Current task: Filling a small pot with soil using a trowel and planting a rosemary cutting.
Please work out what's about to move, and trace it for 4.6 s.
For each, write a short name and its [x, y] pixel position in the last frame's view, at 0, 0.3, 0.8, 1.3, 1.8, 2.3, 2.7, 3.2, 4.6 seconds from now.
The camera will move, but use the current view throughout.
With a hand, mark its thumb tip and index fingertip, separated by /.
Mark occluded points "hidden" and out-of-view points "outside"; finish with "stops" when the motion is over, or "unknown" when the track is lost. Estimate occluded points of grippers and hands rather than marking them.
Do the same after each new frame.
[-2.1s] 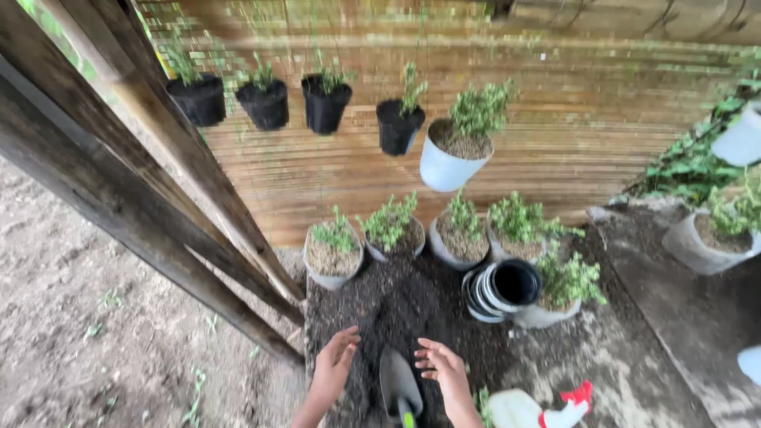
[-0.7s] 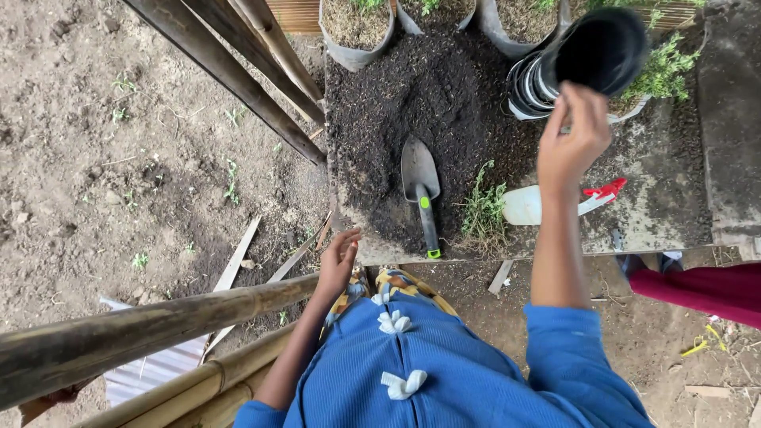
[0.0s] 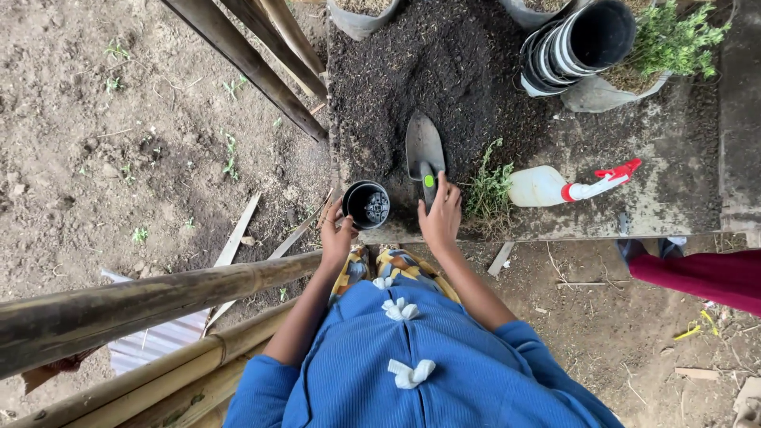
small black plastic pot: [366, 204] [362, 198] [366, 184] [367, 201] [364, 195] [346, 194] [363, 192] [363, 170] [368, 153]
metal trowel with grey and green handle: [427, 170] [429, 169] [382, 154] [372, 158] [412, 138] [378, 155] [437, 153] [434, 198] [415, 157]
left hand: [347, 216]/[342, 197] [350, 214]/[335, 193] [340, 219]/[334, 193] [350, 211]/[344, 191] [347, 205]/[339, 185] [330, 208]/[320, 190] [345, 203]/[337, 186] [349, 180]/[337, 166] [354, 158]/[345, 143]
right hand: [421, 204]/[441, 174] [429, 201]/[443, 182] [397, 176]/[397, 165] [387, 177]/[387, 161] [425, 162]/[427, 151] [389, 179]/[392, 164] [455, 179]/[454, 164] [440, 232]/[447, 212] [451, 197]/[430, 179]

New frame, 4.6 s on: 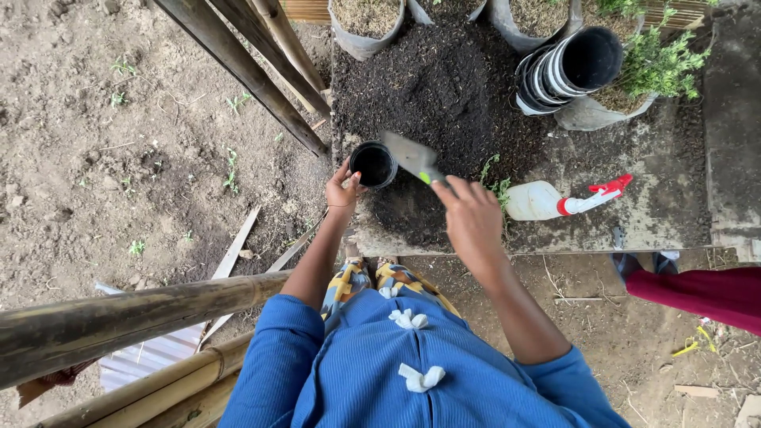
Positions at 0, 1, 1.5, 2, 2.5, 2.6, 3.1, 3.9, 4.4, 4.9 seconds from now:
small black plastic pot: [372, 165] [375, 163] [375, 163] [374, 163] [374, 161] [373, 156] [370, 149] stops
metal trowel with grey and green handle: [421, 168] [426, 191] [438, 187] [444, 184] [432, 194] [430, 185] [438, 187] [439, 216] [425, 217] [423, 187]
left hand: [358, 170]/[349, 155] [360, 170]/[352, 157] [358, 170]/[350, 156] [359, 170]/[350, 158] [358, 166]/[351, 158] [358, 164]/[349, 156] [357, 160]/[340, 149] [361, 164]/[343, 141] stops
right hand: [455, 206]/[435, 188] [431, 221]/[442, 209] [448, 230]/[458, 211] [461, 230]/[465, 209] [440, 228]/[446, 212] [436, 220]/[443, 203] [450, 233]/[456, 212] [458, 259]/[461, 239] [445, 255]/[447, 239] [433, 223]/[438, 209]

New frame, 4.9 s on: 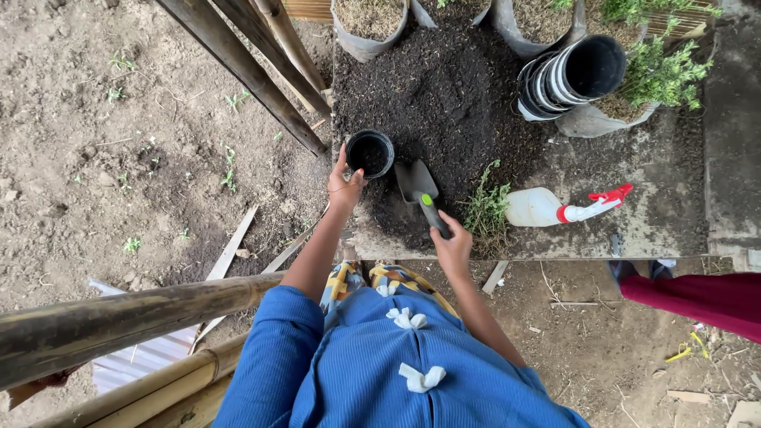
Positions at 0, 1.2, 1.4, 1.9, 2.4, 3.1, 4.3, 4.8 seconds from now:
metal trowel with grey and green handle: [422, 193] [469, 166] [455, 172] [444, 220] [429, 194] [415, 180] [432, 227] [419, 191]
right hand: [431, 229]/[436, 215] [471, 214]/[470, 194] [461, 215]/[459, 196] [449, 260]/[457, 244] [435, 231]/[443, 217] [438, 226]/[433, 205] [450, 267]/[455, 252] [431, 228]/[437, 213]

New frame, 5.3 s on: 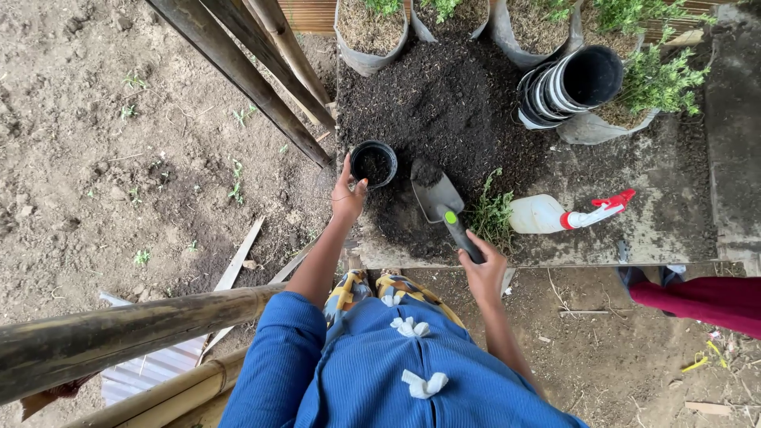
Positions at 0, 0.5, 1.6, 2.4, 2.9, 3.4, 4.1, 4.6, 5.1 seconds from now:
metal trowel with grey and green handle: [445, 208] [440, 185] [438, 206] [485, 191] [468, 193] [431, 210] [436, 199] [444, 211] [429, 235]
right hand: [459, 253]/[465, 235] [457, 231]/[457, 210] [448, 250]/[456, 231] [483, 239]/[489, 218] [473, 242]/[480, 220] [440, 248]/[450, 232] [448, 249]/[456, 226] [458, 259]/[465, 238] [444, 274]/[450, 259]

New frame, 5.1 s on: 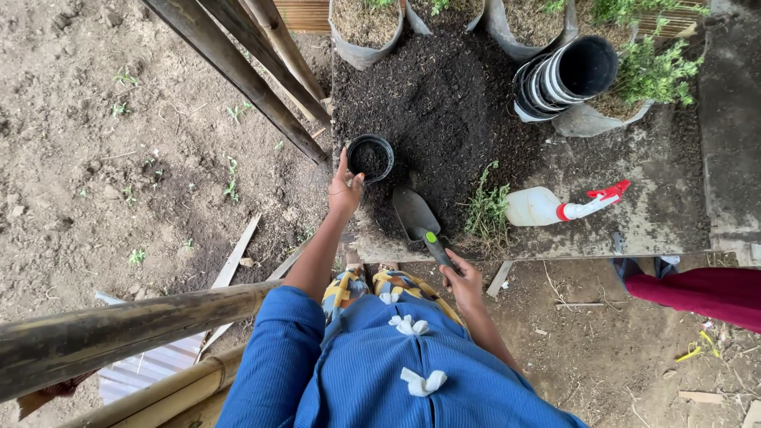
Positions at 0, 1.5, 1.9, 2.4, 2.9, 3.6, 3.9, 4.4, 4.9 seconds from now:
metal trowel with grey and green handle: [426, 229] [414, 186] [450, 209] [427, 187] [439, 198] [462, 162] [459, 181] [435, 197] [440, 194]
right hand: [441, 268]/[447, 253] [433, 230]/[432, 210] [462, 254]/[469, 236] [434, 224]/[441, 210] [450, 243]/[456, 226] [464, 211]/[468, 187] [468, 230]/[474, 207] [441, 237]/[450, 221] [450, 239]/[458, 221]

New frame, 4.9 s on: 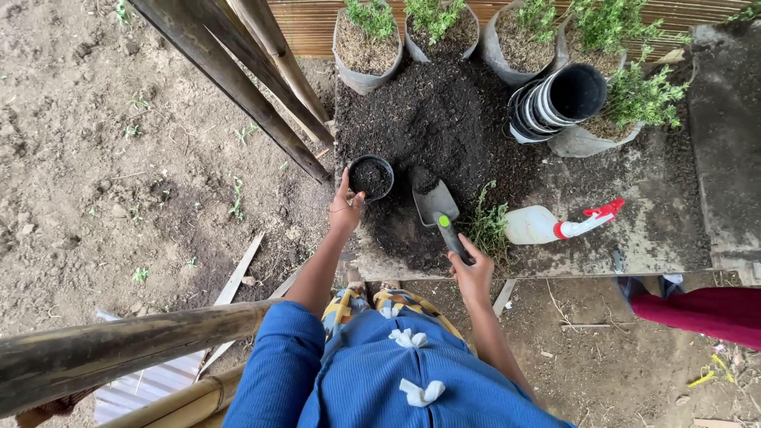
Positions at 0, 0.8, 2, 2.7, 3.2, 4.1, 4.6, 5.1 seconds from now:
metal trowel with grey and green handle: [440, 212] [444, 220] [429, 203] [441, 234] [429, 204] [412, 199] [427, 238] [431, 209]
right hand: [450, 256]/[458, 238] [461, 268]/[468, 247] [447, 252]/[453, 228] [451, 277]/[459, 262] [435, 242]/[444, 228] [432, 248]/[428, 226] [446, 276]/[450, 262] [441, 248]/[449, 235]

